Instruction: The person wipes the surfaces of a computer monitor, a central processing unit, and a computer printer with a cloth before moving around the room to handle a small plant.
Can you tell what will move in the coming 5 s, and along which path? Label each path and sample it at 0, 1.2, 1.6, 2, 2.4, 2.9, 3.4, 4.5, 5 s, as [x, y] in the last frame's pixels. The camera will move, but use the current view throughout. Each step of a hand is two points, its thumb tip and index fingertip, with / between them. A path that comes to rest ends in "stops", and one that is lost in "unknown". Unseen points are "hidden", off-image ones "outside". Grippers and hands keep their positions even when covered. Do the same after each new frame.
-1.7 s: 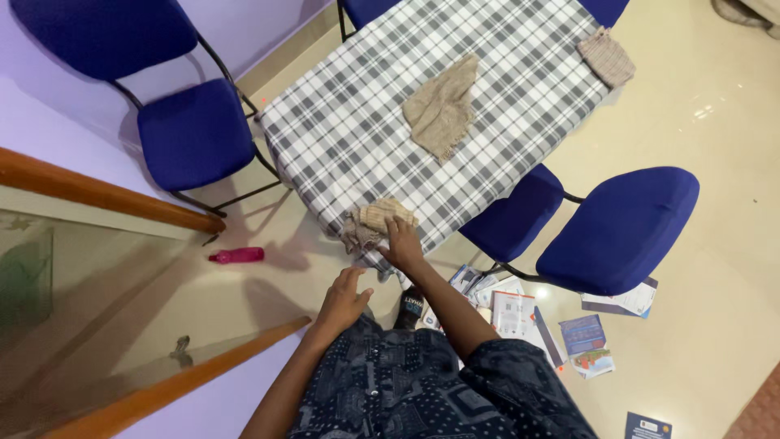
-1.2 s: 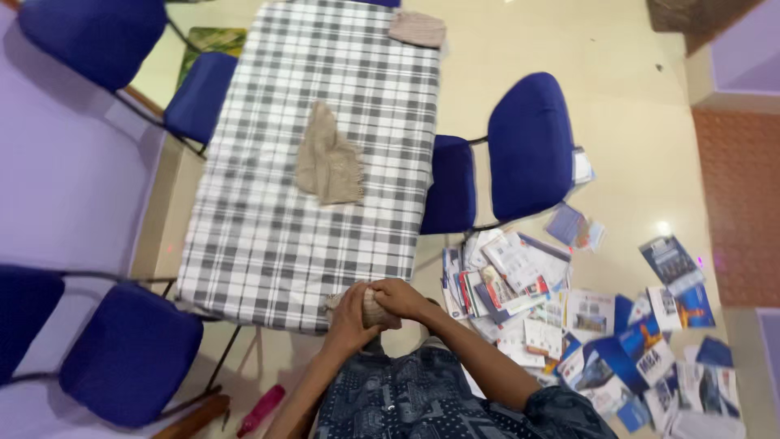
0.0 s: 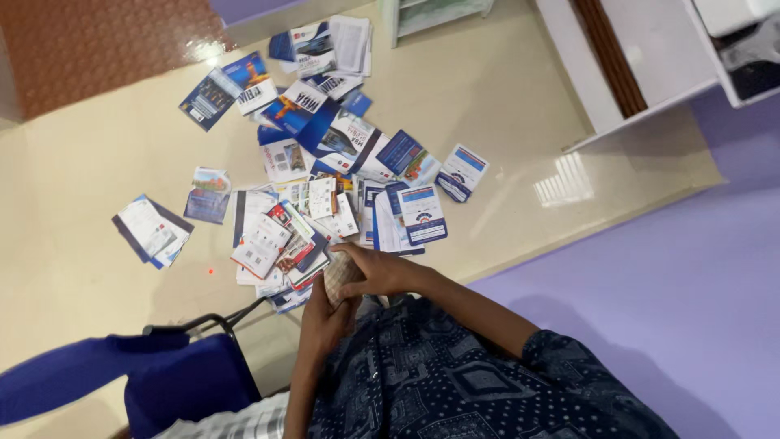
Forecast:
folded beige knit cloth: [341, 277] [618, 94] outside outside outside outside outside outside outside
left hand: [352, 291]/[333, 269] [599, 100]/[618, 72] outside outside outside outside outside outside outside
right hand: [342, 285]/[334, 241] [623, 87]/[637, 75] outside outside outside outside outside outside outside

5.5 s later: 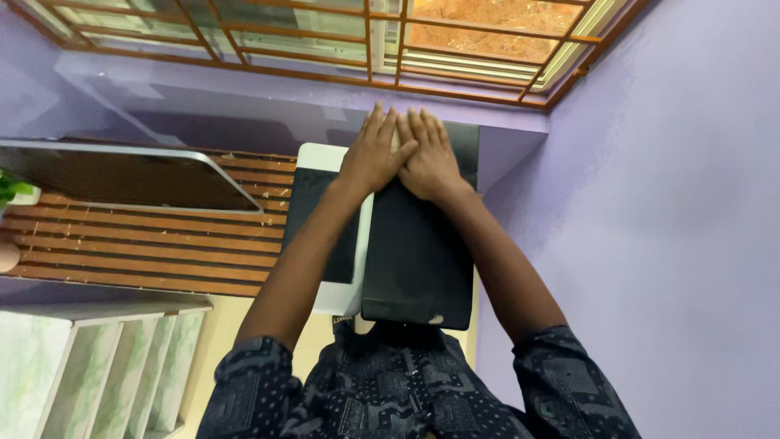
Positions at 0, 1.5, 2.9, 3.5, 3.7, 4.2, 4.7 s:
folded beige knit cloth: [396, 139] [443, 278] [281, 293] [284, 251] [282, 255] [307, 143] [294, 256]
left hand: [416, 149]/[392, 110] [471, 314]/[439, 245] [282, 314]/[285, 275] [283, 275]/[283, 238] [284, 286]/[281, 243] [309, 154]/[304, 132] [293, 283]/[293, 245]
right hand: [397, 159]/[402, 117] [438, 308]/[450, 256] [286, 309]/[288, 278] [285, 267]/[291, 236] [276, 272]/[288, 242] [304, 155]/[315, 133] [290, 276]/[308, 248]

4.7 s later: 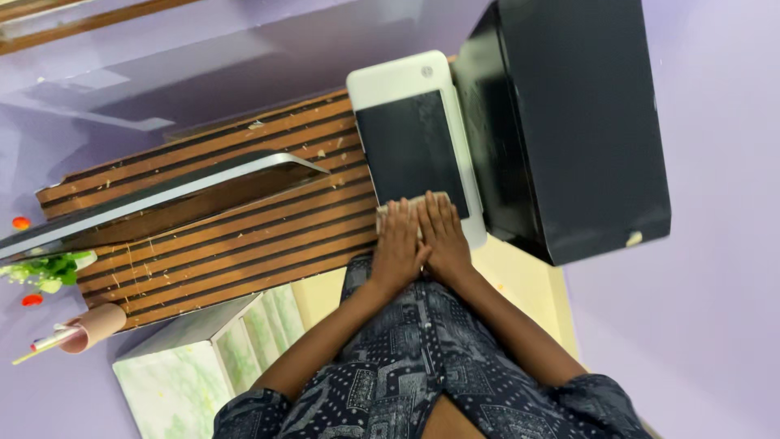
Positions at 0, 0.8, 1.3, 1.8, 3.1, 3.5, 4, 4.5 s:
folded beige knit cloth: [414, 215] [411, 67] [438, 172] [425, 247] [438, 168] [422, 224] [383, 240] [385, 231]
left hand: [428, 243]/[410, 204] [416, 92]/[410, 55] [445, 197]/[441, 159] [434, 282]/[424, 242] [436, 198]/[434, 162] [423, 249]/[417, 216] [401, 264]/[378, 230] [412, 264]/[385, 232]
right hand: [417, 235]/[423, 200] [408, 88]/[419, 53] [440, 189]/[453, 158] [425, 266]/[434, 231] [436, 189]/[453, 157] [420, 238]/[431, 207] [385, 264]/[367, 239] [394, 268]/[377, 246]

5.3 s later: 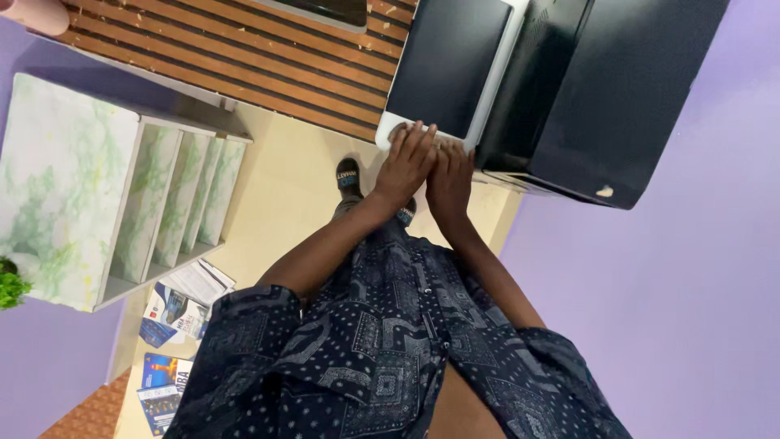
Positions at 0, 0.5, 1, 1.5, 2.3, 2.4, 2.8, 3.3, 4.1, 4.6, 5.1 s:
folded beige knit cloth: [436, 145] [414, 146] [444, 156] [509, 187] [532, 207] [548, 206] [500, 186] [492, 180] hidden hidden [563, 167]
left hand: [425, 160]/[433, 140] [404, 153]/[417, 131] [431, 163]/[447, 146] [492, 200]/[512, 189] [523, 218]/[536, 212] [538, 222]/[548, 217] [492, 206]/[501, 202] [473, 187]/[502, 196] [512, 201]/[540, 198] [474, 194]/[495, 190] [550, 165]/[588, 153]
right hand: [431, 167]/[438, 146] [412, 164]/[424, 140] [443, 179]/[448, 155] [501, 198]/[505, 194] [523, 219]/[534, 212] [537, 220]/[550, 215] [501, 201]/[510, 196] [475, 177]/[503, 193] [511, 178]/[530, 186] [464, 180]/[487, 185] [543, 169]/[587, 162]

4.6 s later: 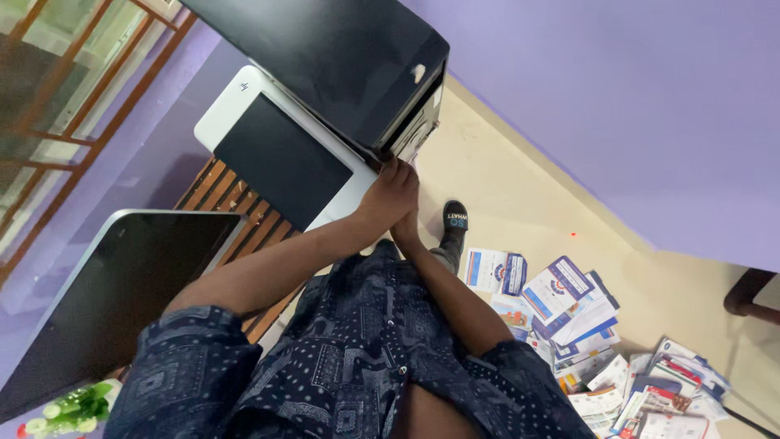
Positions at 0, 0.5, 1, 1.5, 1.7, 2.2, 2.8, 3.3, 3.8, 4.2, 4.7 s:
folded beige knit cloth: hidden [360, 138] [428, 80] [311, 130] [298, 120] [264, 87] [283, 112] [301, 136] [397, 9] [379, 13] outside
left hand: [404, 188]/[409, 166] [355, 148]/[350, 115] [424, 90]/[421, 66] [328, 147]/[301, 120] [331, 150]/[307, 123] [312, 131]/[273, 111] [234, 53]/[205, 34] [302, 153]/[284, 124] [436, 1]/outside outside outside
right hand: [391, 188]/[406, 168] [359, 153]/[362, 114] [379, 88]/[426, 53] [319, 141]/[304, 109] [301, 159]/[276, 129] [295, 139]/[259, 113] [224, 49]/[202, 24] [318, 150]/[291, 118] [449, 9]/outside [416, 48]/[402, 31] [382, 58]/[364, 41]

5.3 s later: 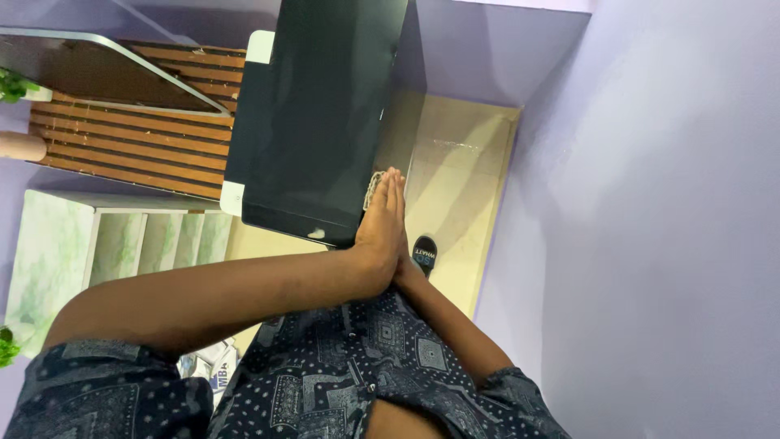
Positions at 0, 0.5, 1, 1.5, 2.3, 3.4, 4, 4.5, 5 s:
folded beige knit cloth: [375, 190] [405, 51] [399, 117] [389, 149] [363, 164] [297, 204] [342, 2] [256, 128] [229, 241]
left hand: [376, 216]/[405, 170] [416, 115]/[425, 69] [401, 170]/[417, 127] [390, 213]/[409, 157] [389, 202]/[392, 163] [289, 242]/[285, 196] [335, 36]/outside [247, 124]/[239, 79] [223, 254]/[222, 219]
right hand: [368, 196]/[384, 167] [381, 116]/[399, 90] [363, 148]/[384, 118] [361, 181]/[385, 151] [366, 201]/[380, 172] [295, 228]/[307, 186] [338, 25]/outside [255, 115]/[245, 61] [250, 239]/[232, 205]

